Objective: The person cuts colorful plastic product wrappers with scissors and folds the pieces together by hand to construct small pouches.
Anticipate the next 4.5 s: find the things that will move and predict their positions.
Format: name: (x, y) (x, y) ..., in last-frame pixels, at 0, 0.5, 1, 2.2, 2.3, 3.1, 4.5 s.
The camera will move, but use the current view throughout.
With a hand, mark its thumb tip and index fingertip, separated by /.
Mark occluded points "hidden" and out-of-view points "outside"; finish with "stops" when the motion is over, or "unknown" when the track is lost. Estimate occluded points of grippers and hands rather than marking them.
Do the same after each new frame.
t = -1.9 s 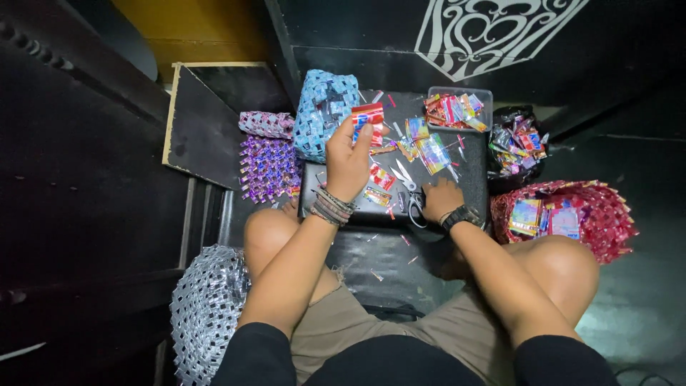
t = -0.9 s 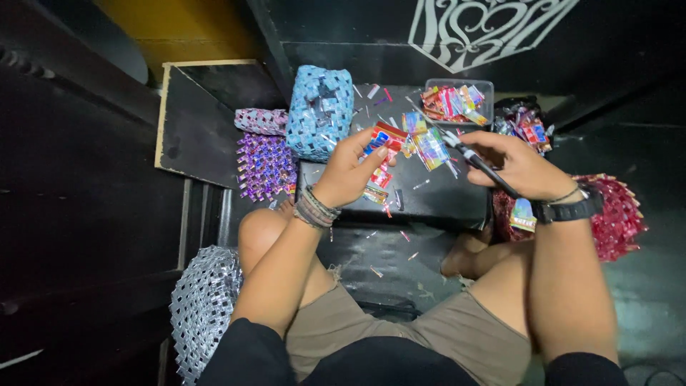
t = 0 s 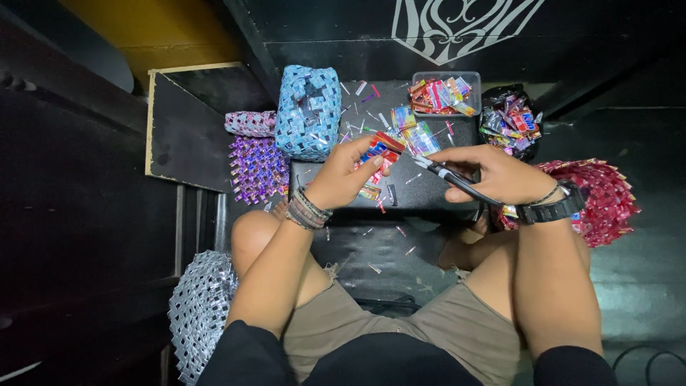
black-handled scissors: (437, 170) (438, 169) (440, 169) (415, 167) (411, 171) (406, 176) (406, 176)
red and blue Klin wrapper: (383, 151) (382, 151) (381, 152) (367, 133) (360, 132) (375, 125) (363, 132)
left hand: (380, 155)/(393, 153) (380, 155)/(394, 153) (381, 157)/(391, 163) (365, 136)/(378, 131) (360, 134)/(372, 126) (380, 140)/(383, 121) (359, 129)/(369, 133)
right hand: (446, 195)/(429, 158) (445, 193)/(428, 160) (446, 190)/(430, 159) (415, 179)/(422, 157) (413, 188)/(423, 165) (401, 140)/(401, 120) (418, 187)/(423, 170)

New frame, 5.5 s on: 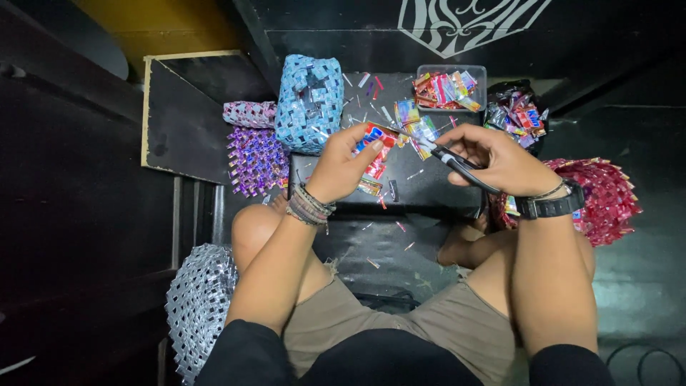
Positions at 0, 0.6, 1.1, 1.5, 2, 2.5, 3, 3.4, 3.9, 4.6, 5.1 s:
black-handled scissors: (442, 154) (434, 159) (436, 159) (432, 144) (405, 173) (418, 179) stops
red and blue Klin wrapper: (377, 142) (378, 147) (377, 146) (375, 142) (368, 138) (392, 127) (419, 119) (396, 151) (403, 141) (409, 144) (396, 136)
left hand: (379, 143)/(388, 145) (379, 145)/(389, 145) (379, 146)/(389, 146) (376, 143)/(385, 144) (376, 136)/(383, 136) (405, 155)/(399, 124) (390, 136)/(402, 126) (394, 144)/(391, 122) (384, 142)/(395, 131) (406, 150)/(411, 151) (383, 133)/(386, 124)
right hand: (444, 177)/(437, 145) (443, 181)/(433, 150) (441, 180)/(433, 153) (429, 162)/(428, 139) (410, 186)/(419, 162) (412, 129)/(409, 114) (423, 125)/(418, 128) (406, 150)/(407, 159) (392, 158)/(410, 136) (422, 145)/(421, 125) (404, 146)/(401, 146)

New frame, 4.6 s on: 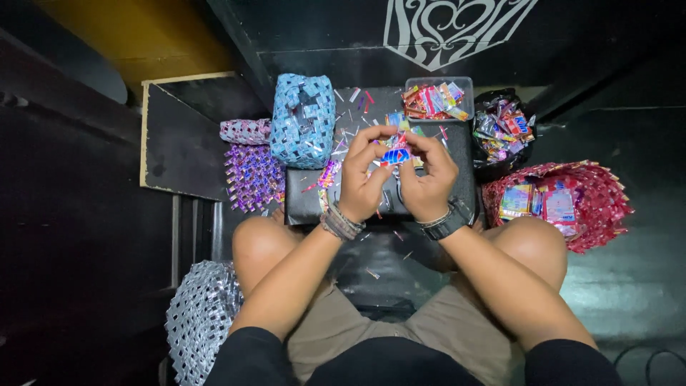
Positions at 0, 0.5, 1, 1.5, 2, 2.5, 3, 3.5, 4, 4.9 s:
red and blue Klin wrapper: (394, 152) (383, 145) (393, 152) (388, 144) (386, 172) (397, 140) (388, 149) (394, 144) (401, 139) (398, 140)
left hand: (392, 158)/(397, 158) (371, 143)/(372, 134) (385, 154)/(390, 156) (383, 151)/(388, 159) (387, 160)/(384, 175) (385, 149)/(385, 153) (384, 148)/(377, 153) (382, 146)/(383, 156) (393, 154)/(393, 156) (395, 154)/(393, 155)
right hand: (408, 153)/(406, 134) (391, 155)/(389, 154) (405, 153)/(397, 156) (392, 151)/(392, 134) (398, 171)/(402, 181) (406, 152)/(403, 154) (395, 162)/(392, 161) (403, 148)/(400, 157) (399, 149)/(407, 152) (400, 144)/(407, 151)

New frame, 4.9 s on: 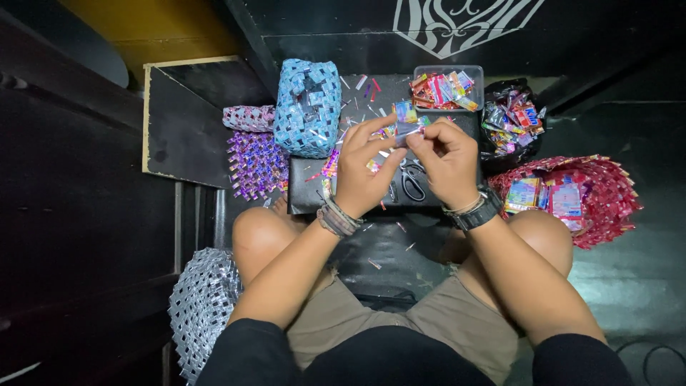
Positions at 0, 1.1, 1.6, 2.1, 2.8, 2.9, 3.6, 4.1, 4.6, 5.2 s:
red and blue Klin wrapper: (407, 132) (399, 138) (400, 143) (387, 140) (392, 136) (393, 138) (394, 137) (391, 133) (394, 135) (402, 131)
left hand: (403, 147)/(402, 148) (400, 148)/(395, 157) (391, 141)/(390, 151) (376, 135)/(378, 148) (392, 140)/(390, 152) (391, 140)/(388, 153) (390, 138)/(389, 151) (387, 136)/(389, 147) (392, 141)/(390, 148) (398, 145)/(395, 146)
right hand: (409, 136)/(415, 144) (402, 153)/(413, 159) (419, 145)/(410, 149) (395, 153)/(399, 153) (394, 150)/(400, 148) (396, 147)/(405, 156) (398, 148)/(406, 147) (403, 133)/(407, 151) (401, 140)/(410, 153) (407, 136)/(415, 150)

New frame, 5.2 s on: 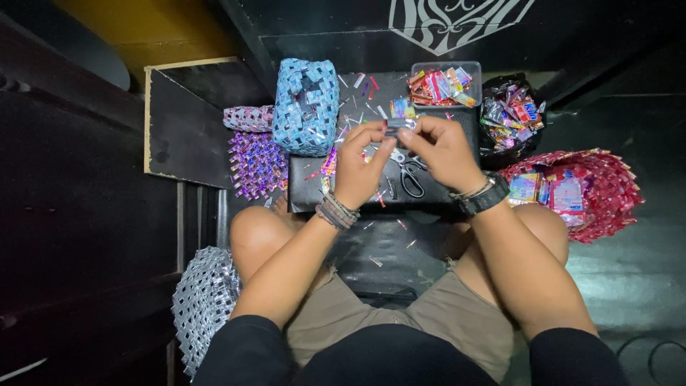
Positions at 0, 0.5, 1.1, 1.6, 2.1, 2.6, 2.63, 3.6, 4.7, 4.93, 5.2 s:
red and blue Klin wrapper: (398, 127) (390, 122) (380, 126) (382, 137) (385, 131) (383, 135) (383, 136) (388, 137) (359, 131) (357, 144) (341, 145)
left hand: (393, 140)/(391, 142) (381, 131)/(382, 139) (372, 125)/(373, 141) (386, 134)/(368, 123) (384, 137)/(382, 143) (375, 134)/(378, 136) (377, 134)/(379, 132) (378, 132)/(379, 130) (256, 138)/(262, 131) (237, 144)/(244, 139) (243, 145)/(249, 140)
right hand: (403, 132)/(411, 145) (393, 131)/(400, 144) (388, 138)/(391, 141) (398, 136)/(400, 153) (391, 144)/(398, 150) (388, 149)/(398, 149) (389, 150)/(399, 151) (396, 131)/(398, 122) (379, 123)/(378, 126) (369, 144)/(373, 143) (366, 156)/(374, 152)

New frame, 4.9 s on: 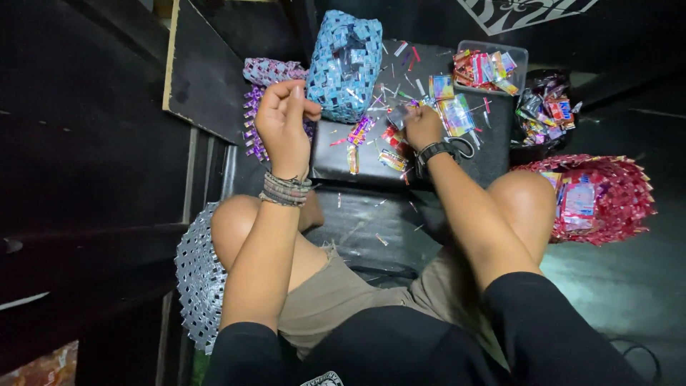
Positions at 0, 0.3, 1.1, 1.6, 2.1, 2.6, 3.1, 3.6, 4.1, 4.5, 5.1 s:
red and blue Klin wrapper: (398, 116) (384, 115) (384, 115) (384, 115) (384, 115) (384, 115) (384, 115) (384, 115) (384, 115) (384, 115) hidden
red and yellow wrapper: (394, 137) (394, 137) (393, 135) (457, 105) (474, 104) (487, 102) (489, 88) (473, 102) (452, 90) (397, 56) (404, 69)
left hand: (297, 88)/(303, 84) (304, 89)/(309, 85) (368, 89)/(373, 89) (438, 119)/(444, 110) (465, 107)/(465, 106) (473, 99)/(470, 102) (470, 102)/(474, 102) (465, 104)/(484, 107) (454, 86)/(464, 93) (405, 48)/(417, 50) (403, 63)/(413, 70)
right hand: (403, 119)/(406, 119) (399, 131)/(406, 129) (397, 136)/(406, 133) (466, 97)/(464, 100) (484, 105)/(479, 108) (491, 112)/(486, 119) (489, 102)/(483, 113) (464, 123)/(456, 125) (452, 132)/(446, 123) (487, 100)/(478, 89) (437, 165)/(448, 142)

